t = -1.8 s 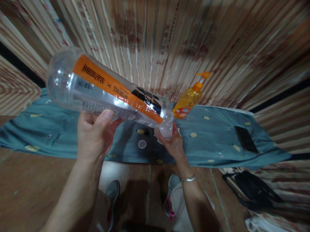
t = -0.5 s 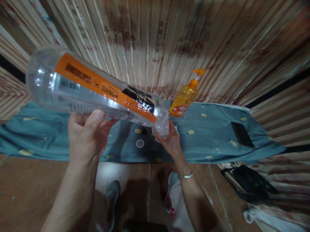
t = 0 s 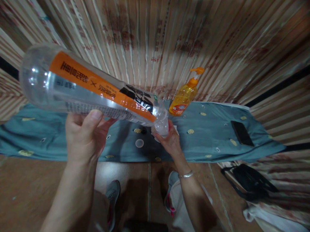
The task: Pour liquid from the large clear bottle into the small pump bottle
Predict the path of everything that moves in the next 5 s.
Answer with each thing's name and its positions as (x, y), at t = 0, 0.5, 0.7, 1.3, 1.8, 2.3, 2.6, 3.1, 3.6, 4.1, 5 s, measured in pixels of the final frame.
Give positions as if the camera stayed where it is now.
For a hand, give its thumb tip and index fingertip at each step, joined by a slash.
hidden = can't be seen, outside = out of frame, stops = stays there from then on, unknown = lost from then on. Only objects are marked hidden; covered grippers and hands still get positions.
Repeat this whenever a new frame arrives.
left hand: (107, 110)/(90, 87) (107, 110)/(89, 90) (106, 110)/(90, 90) (107, 110)/(89, 89) (107, 110)/(87, 86) (106, 110)/(86, 83) (108, 111)/(84, 83) (108, 110)/(88, 89) (113, 112)/(98, 96) (108, 108)/(92, 93) (108, 107)/(88, 86)

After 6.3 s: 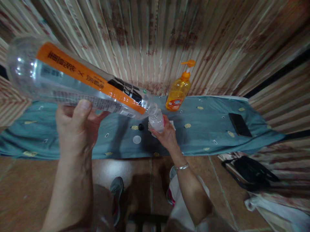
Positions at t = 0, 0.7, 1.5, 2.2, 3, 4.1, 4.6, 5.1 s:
large clear bottle with orange and silver label: (85, 82) (83, 81) (83, 80) (83, 78) (82, 76) stops
left hand: (96, 102)/(70, 76) (96, 103)/(79, 90) (98, 104)/(80, 91) (98, 103)/(72, 87) (101, 104)/(65, 74) (96, 108)/(68, 73) (97, 108)/(63, 69) (99, 107)/(62, 69)

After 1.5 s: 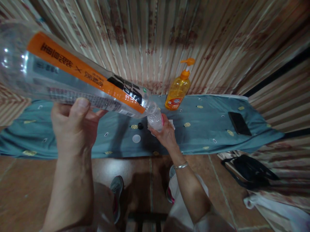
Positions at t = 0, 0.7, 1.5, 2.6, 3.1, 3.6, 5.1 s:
large clear bottle with orange and silver label: (80, 77) (79, 76) (79, 74) (79, 72) stops
left hand: (95, 102)/(78, 89) (95, 101)/(69, 85) (98, 102)/(61, 71) (93, 106)/(65, 71) (94, 106)/(59, 66) (96, 105)/(58, 67) (97, 103)/(65, 76)

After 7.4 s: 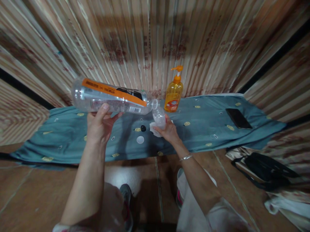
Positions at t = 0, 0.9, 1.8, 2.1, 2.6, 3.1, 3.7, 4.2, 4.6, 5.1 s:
large clear bottle with orange and silver label: (114, 99) (113, 96) (110, 90) (110, 88) (110, 84) (108, 81) (107, 78) (107, 78) (108, 84) (111, 96)
left hand: (112, 105)/(107, 101) (111, 103)/(105, 102) (111, 100)/(100, 93) (113, 99)/(102, 95) (114, 96)/(103, 91) (116, 97)/(102, 91) (116, 96)/(100, 86) (116, 97)/(100, 91) (111, 98)/(100, 91) (103, 100)/(102, 101)

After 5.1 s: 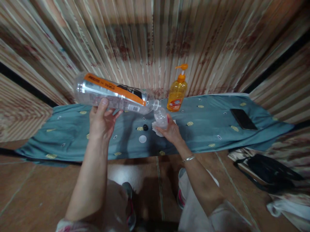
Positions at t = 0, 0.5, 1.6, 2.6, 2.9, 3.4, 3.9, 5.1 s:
large clear bottle with orange and silver label: (115, 95) (121, 106) (127, 113) (119, 113) stops
small clear bottle with pink label: (161, 118) (161, 118) (163, 118) (164, 116) (166, 113) (170, 117) (162, 120) (148, 122)
left hand: (107, 99)/(105, 99) (109, 105)/(111, 108) (120, 121)/(129, 117) (121, 126)/(133, 118) (140, 121)/(140, 120) (170, 139)/(156, 118) (167, 137)/(158, 124) (155, 136)/(145, 125)
right hand: (155, 128)/(165, 114) (155, 127)/(164, 114) (155, 126)/(166, 115) (157, 126)/(167, 114) (158, 124)/(167, 114) (159, 127)/(166, 119) (152, 133)/(160, 120) unknown

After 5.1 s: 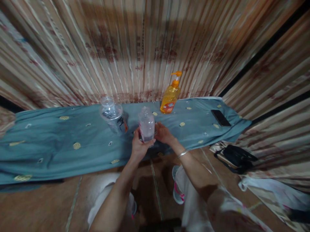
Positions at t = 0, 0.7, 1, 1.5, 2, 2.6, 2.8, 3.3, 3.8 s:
small clear bottle with pink label: (147, 126) (153, 129) (154, 126) (156, 127) (154, 130) (163, 129) (160, 127) (157, 124) (155, 127)
white tissue: hidden (159, 119) (161, 120) (163, 115) (154, 112) (161, 115) (164, 113) (166, 116) (152, 120)
left hand: (155, 139)/(143, 129) (162, 141)/(154, 132) (162, 137)/(154, 128) (164, 140)/(153, 127) (162, 139)/(152, 126) (162, 141)/(154, 126) (162, 139)/(152, 125) stops

